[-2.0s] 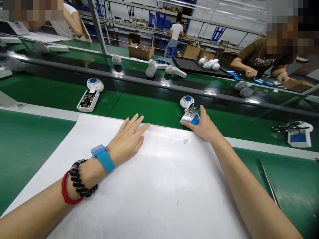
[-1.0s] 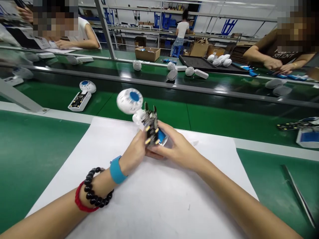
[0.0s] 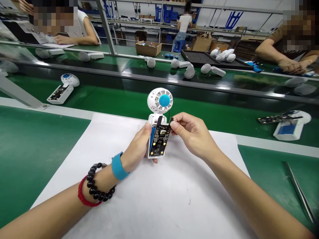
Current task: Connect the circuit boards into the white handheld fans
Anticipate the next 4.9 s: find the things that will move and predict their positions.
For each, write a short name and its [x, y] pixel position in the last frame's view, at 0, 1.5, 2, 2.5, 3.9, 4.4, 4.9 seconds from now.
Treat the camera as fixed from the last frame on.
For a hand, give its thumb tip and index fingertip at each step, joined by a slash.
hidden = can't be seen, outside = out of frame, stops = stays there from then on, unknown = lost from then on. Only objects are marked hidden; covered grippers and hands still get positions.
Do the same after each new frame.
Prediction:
white handheld fan with circuit board: [159, 123] [161, 128] [165, 131] [163, 128] [171, 121] [177, 123] [152, 136]
left hand: [152, 119]/[163, 128] [153, 150]/[161, 131] [156, 155]/[164, 130] [154, 149]/[161, 133] [175, 147]/[167, 136] [176, 149]/[169, 142] [163, 128]/[159, 132]
right hand: [168, 122]/[170, 127] [158, 159]/[155, 144] [159, 161]/[150, 150] [161, 159]/[156, 144] [169, 119]/[169, 115] [166, 122]/[169, 122] [153, 136]/[152, 141]

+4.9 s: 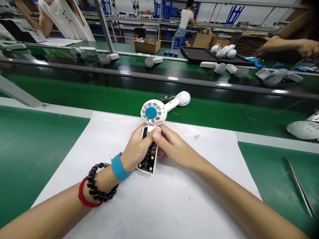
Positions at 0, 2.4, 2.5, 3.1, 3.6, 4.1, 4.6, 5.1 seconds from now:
white handheld fan with circuit board: [151, 134] [44, 77] stops
white handheld fan with circuit board: [172, 103] [195, 136] [195, 141] [153, 112] [161, 117] [159, 116] [160, 117] [165, 121]
right hand: [152, 134]/[152, 138] [205, 100]/[191, 99] [202, 105]/[189, 102] [172, 110]/[167, 120] [168, 112]/[174, 119] [168, 117]/[174, 123] [159, 150]/[148, 142] [159, 151]/[155, 144]

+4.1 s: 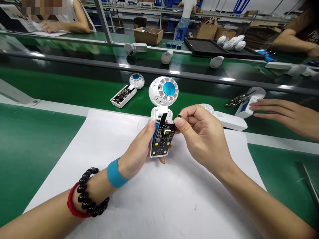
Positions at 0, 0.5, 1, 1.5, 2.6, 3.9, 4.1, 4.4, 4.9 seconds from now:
white handheld fan with circuit board: hidden hidden hidden hidden hidden [160, 135] [143, 131] [138, 122] [174, 92]
left hand: [155, 115]/[169, 125] [155, 160]/[164, 129] [160, 161]/[165, 132] [145, 153]/[156, 123] [154, 142]/[163, 122] [166, 128]/[162, 131] [156, 119]/[152, 124] [143, 111]/[147, 117] [110, 110]/[122, 98]
right hand: [174, 118]/[181, 125] [164, 161]/[151, 151] [164, 160]/[158, 152] [171, 147]/[161, 133] [160, 135]/[159, 126] [164, 122]/[157, 138] [143, 155]/[147, 121] [146, 148]/[147, 128] [177, 112]/[176, 109]

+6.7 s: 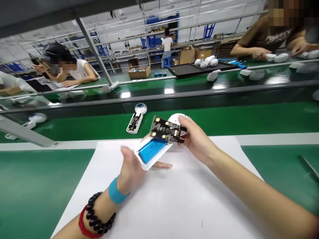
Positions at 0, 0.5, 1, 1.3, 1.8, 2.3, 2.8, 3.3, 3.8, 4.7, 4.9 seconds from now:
white handheld fan with circuit board: [161, 141] [148, 137] [151, 146] [152, 145] [149, 148] [149, 148] [151, 148] [145, 147] [143, 147] [141, 148] [147, 147]
left hand: [129, 147]/[160, 135] [145, 139]/[159, 144] [148, 139]/[168, 150] [150, 141]/[165, 148] [145, 142]/[162, 146] [151, 177]/[161, 156] [150, 179]/[159, 155] [145, 177]/[156, 152] [142, 176]/[155, 151] [147, 161]/[156, 147] [154, 156]/[159, 145]
right hand: [175, 116]/[174, 119] [168, 124]/[163, 133] [161, 135]/[170, 144] [161, 137]/[171, 145] [159, 143]/[166, 151] [157, 175]/[140, 166] [155, 175]/[150, 171] [154, 174]/[147, 165] [152, 173]/[149, 161] [150, 156]/[149, 142] [154, 148]/[154, 140]

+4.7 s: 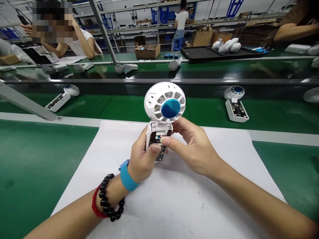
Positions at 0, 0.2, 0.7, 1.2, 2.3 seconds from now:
white handheld fan with circuit board: [162, 123] [166, 123] [177, 121] [181, 124] [152, 133]
left hand: [158, 142]/[165, 130] [165, 138]/[168, 129] [180, 149]/[174, 140] [185, 151]/[177, 145] [158, 127]/[156, 132]
right hand: [160, 138]/[159, 123] [164, 130]/[164, 122] [169, 119]/[170, 120] [169, 119]/[172, 122] [151, 147]/[150, 136]

